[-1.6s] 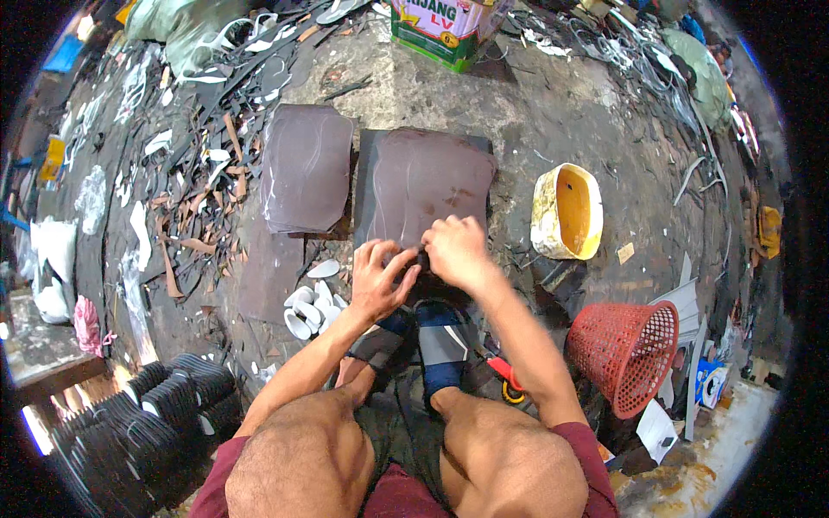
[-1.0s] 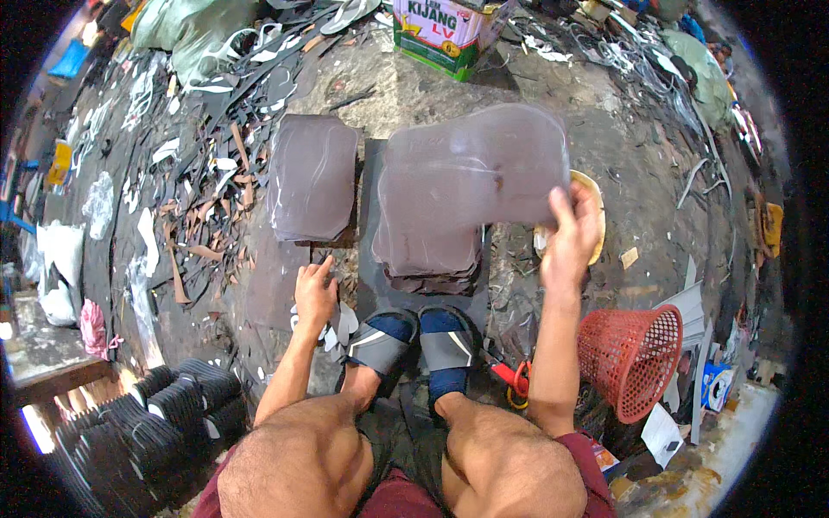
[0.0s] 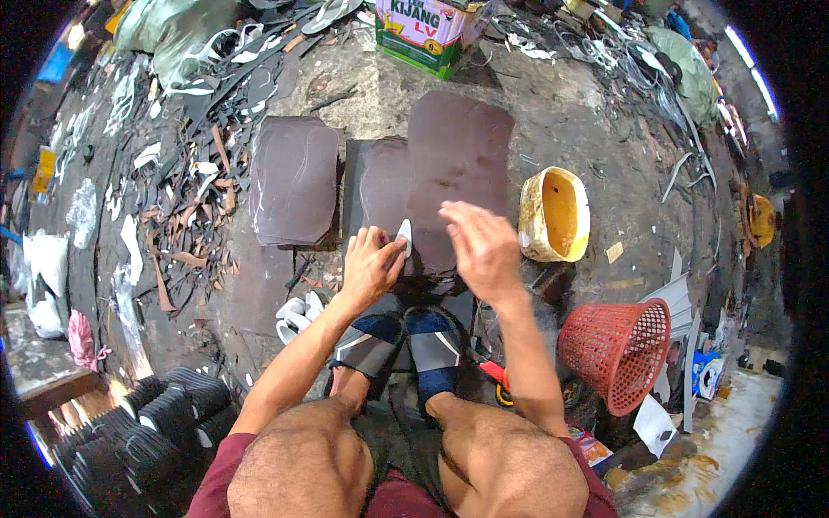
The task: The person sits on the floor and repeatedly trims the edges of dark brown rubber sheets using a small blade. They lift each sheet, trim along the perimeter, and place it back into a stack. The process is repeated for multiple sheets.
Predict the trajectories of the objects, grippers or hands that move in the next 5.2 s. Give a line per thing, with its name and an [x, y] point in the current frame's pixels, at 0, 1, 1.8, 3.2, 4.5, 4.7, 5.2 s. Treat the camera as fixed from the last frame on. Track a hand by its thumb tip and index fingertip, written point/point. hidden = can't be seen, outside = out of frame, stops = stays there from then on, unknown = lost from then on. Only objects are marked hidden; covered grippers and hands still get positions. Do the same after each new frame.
dark brown rubber sheet: [459, 175] [416, 203] [313, 165] [292, 174] stops
dark brown rubber sheet: [386, 188] [386, 188] [386, 188] [414, 220] [422, 207] [470, 161] [426, 202]
small white oval piece: hidden hidden hidden hidden [386, 232] [410, 241] [409, 246]
left hand: [401, 258]/[403, 243] [401, 283]/[396, 268] [295, 168]/[284, 155] [327, 319]/[313, 293] [389, 248]/[380, 238] [410, 257]/[404, 244] [400, 265]/[405, 247]
right hand: [451, 230]/[447, 213] [416, 265]/[417, 257] [428, 210]/[447, 172] [401, 299]/[401, 278] [447, 243]/[449, 225] [498, 194]/[496, 174] [425, 253]/[427, 239]

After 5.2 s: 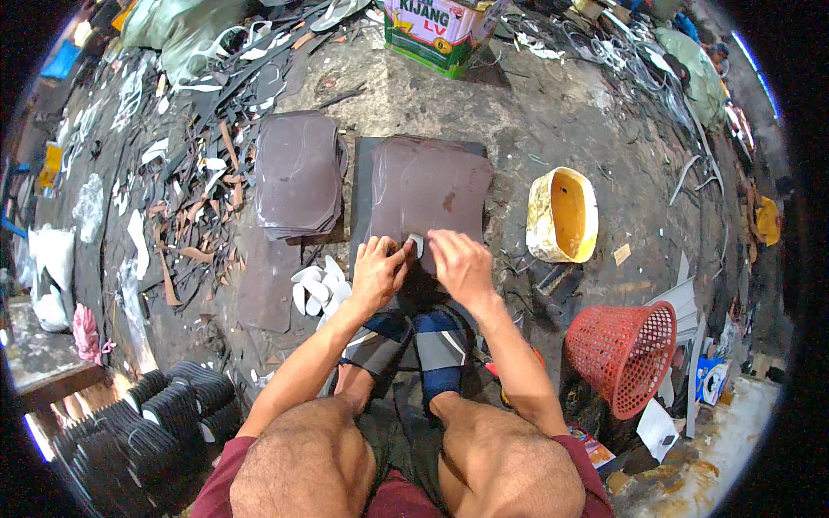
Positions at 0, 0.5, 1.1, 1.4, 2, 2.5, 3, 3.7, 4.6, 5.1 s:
dark brown rubber sheet: [433, 201] [431, 196] [425, 211] [461, 170] [421, 223] [421, 223] [425, 218] [428, 190] [426, 198] [390, 171]
small white oval piece: hidden hidden hidden [316, 276] [343, 277] [354, 296] [366, 244] [413, 237] hidden hidden
left hand: [406, 264]/[411, 246] [417, 278]/[416, 263] [397, 282]/[391, 256] [313, 289]/[308, 275] [339, 290]/[332, 283] [351, 298]/[343, 277] [360, 261]/[358, 251] [406, 263]/[407, 246] [415, 279]/[409, 259] [359, 210]/[356, 194]
right hand: [431, 251]/[434, 237] [429, 244]/[433, 239] [464, 180]/[477, 160] [522, 193]/[537, 174] [358, 283]/[354, 279] [368, 289]/[361, 289] [417, 284]/[417, 252] [437, 236]/[435, 222] [422, 258]/[423, 247] [447, 219]/[460, 180]

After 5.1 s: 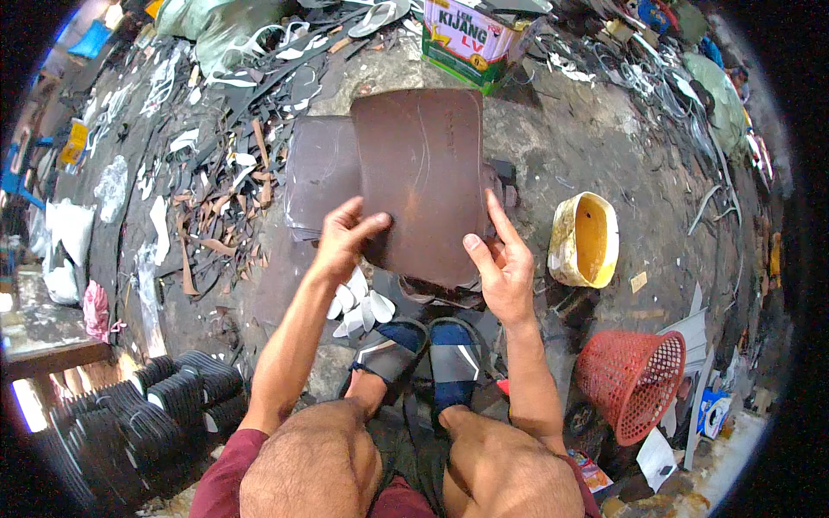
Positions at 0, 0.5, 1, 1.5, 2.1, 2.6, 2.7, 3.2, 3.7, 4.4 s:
dark brown rubber sheet: [421, 184] [329, 178] stops
dark brown rubber sheet: [442, 265] [442, 265] [449, 219] [539, 129] [437, 212] [436, 207] [442, 203] [441, 216] [439, 222] [447, 208]
small white oval piece: hidden hidden [304, 278] [429, 256] hidden hidden hidden hidden hidden hidden
small white oval piece: hidden hidden hidden hidden hidden hidden hidden hidden [316, 316] [430, 270]
left hand: [386, 220]/[384, 204] [332, 254]/[323, 243] [314, 281]/[311, 267] [424, 267]/[423, 257] [427, 272]/[434, 255] [436, 273]/[439, 256] [445, 285]/[444, 268] [415, 270]/[417, 242] [319, 312]/[314, 303] [423, 273]/[415, 269]
right hand: [473, 235]/[488, 198] [431, 273]/[431, 259] [460, 290]/[457, 274] [587, 143]/[580, 142] [446, 276]/[447, 256] [453, 269]/[450, 253] [459, 257]/[458, 248] [471, 270]/[481, 223] [480, 256]/[506, 233] [473, 253]/[474, 245]

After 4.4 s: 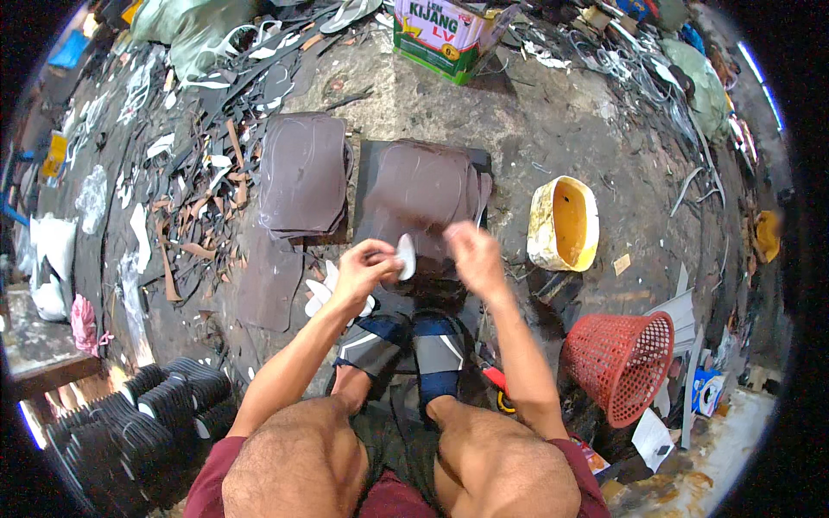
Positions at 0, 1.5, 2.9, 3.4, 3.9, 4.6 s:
dark brown rubber sheet: [420, 194] [407, 202] [302, 168] stops
dark brown rubber sheet: [417, 205] [417, 205] [417, 205] [417, 205] [418, 203] [438, 236]
small white oval piece: hidden hidden hidden [315, 290] [308, 297] [303, 311]
left hand: [399, 260]/[391, 256] [365, 238]/[349, 231] [331, 301]/[322, 279] [325, 301]/[312, 294] [313, 312]/[308, 303] [306, 311]/[310, 305]
right hand: [448, 237]/[448, 229] [417, 274]/[417, 249] [435, 164]/[458, 146] [440, 180]/[455, 165] [396, 264]/[396, 245] [416, 290]/[427, 279]

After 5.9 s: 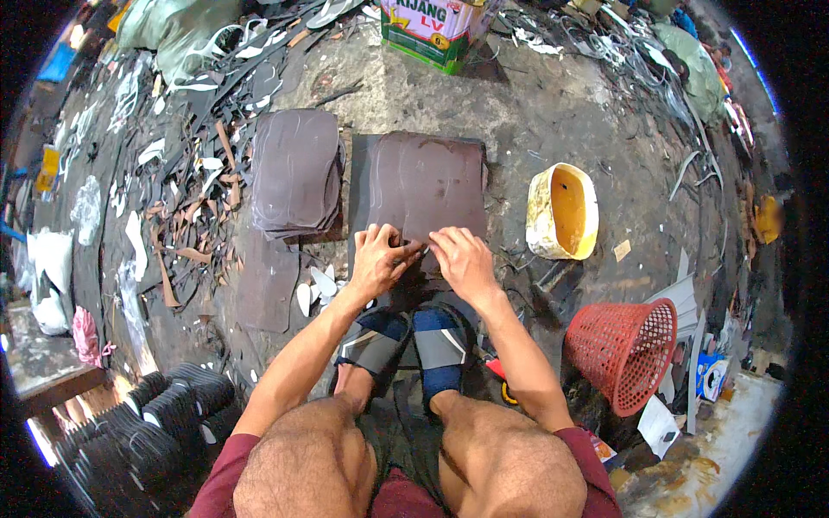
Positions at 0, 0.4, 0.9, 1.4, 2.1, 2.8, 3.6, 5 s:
dark brown rubber sheet: [431, 194] [427, 193] [432, 201] [459, 181] [446, 152] [430, 190] [438, 203] [293, 172]
dark brown rubber sheet: [397, 178] [397, 178] [397, 178] [397, 178] [397, 178] hidden hidden [533, 88]
small white oval piece: hidden hidden hidden [299, 298] [412, 230] hidden hidden hidden
left hand: [414, 259]/[418, 247] [418, 269]/[419, 254] [423, 281]/[419, 253] [301, 300]/[292, 294] [411, 249]/[409, 238] [408, 256]/[414, 238] [422, 274]/[415, 240] [328, 284]/[320, 276]
right hand: [434, 247]/[434, 234] [432, 240]/[435, 232] [451, 187]/[461, 162] [546, 202]/[552, 194] [480, 212]/[477, 192] [433, 244]/[433, 232] [467, 221]/[486, 201] [563, 145]/[558, 149]

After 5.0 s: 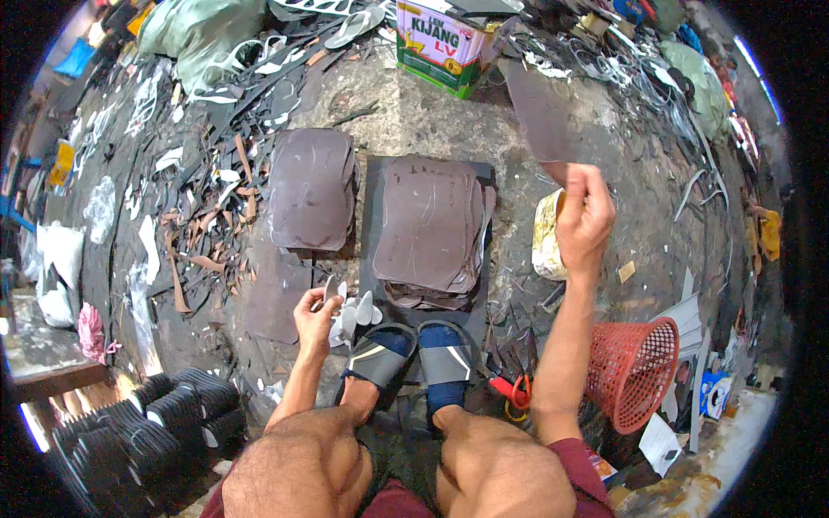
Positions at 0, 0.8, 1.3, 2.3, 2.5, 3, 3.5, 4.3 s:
dark brown rubber sheet: [539, 117] [434, 234] [434, 219] [424, 215] [442, 224] [480, 188] [445, 239] [453, 218]
small white oval piece: [330, 289] [395, 263] hidden hidden hidden hidden hidden hidden
small white oval piece: hidden hidden hidden hidden hidden [319, 312] [334, 298] hidden
left hand: [339, 299]/[332, 291] [396, 276]/[383, 271] [411, 283]/[409, 275] [420, 295]/[417, 272] [413, 300]/[408, 276] [324, 323]/[312, 310] [332, 308]/[334, 293] [410, 287]/[410, 273]
right hand: [567, 170]/[563, 175] [440, 303]/[441, 270] [434, 279]/[431, 262] [430, 270]/[432, 256] [460, 195]/[473, 168] [557, 205]/[560, 196] [434, 312]/[430, 284] [437, 276]/[435, 260]

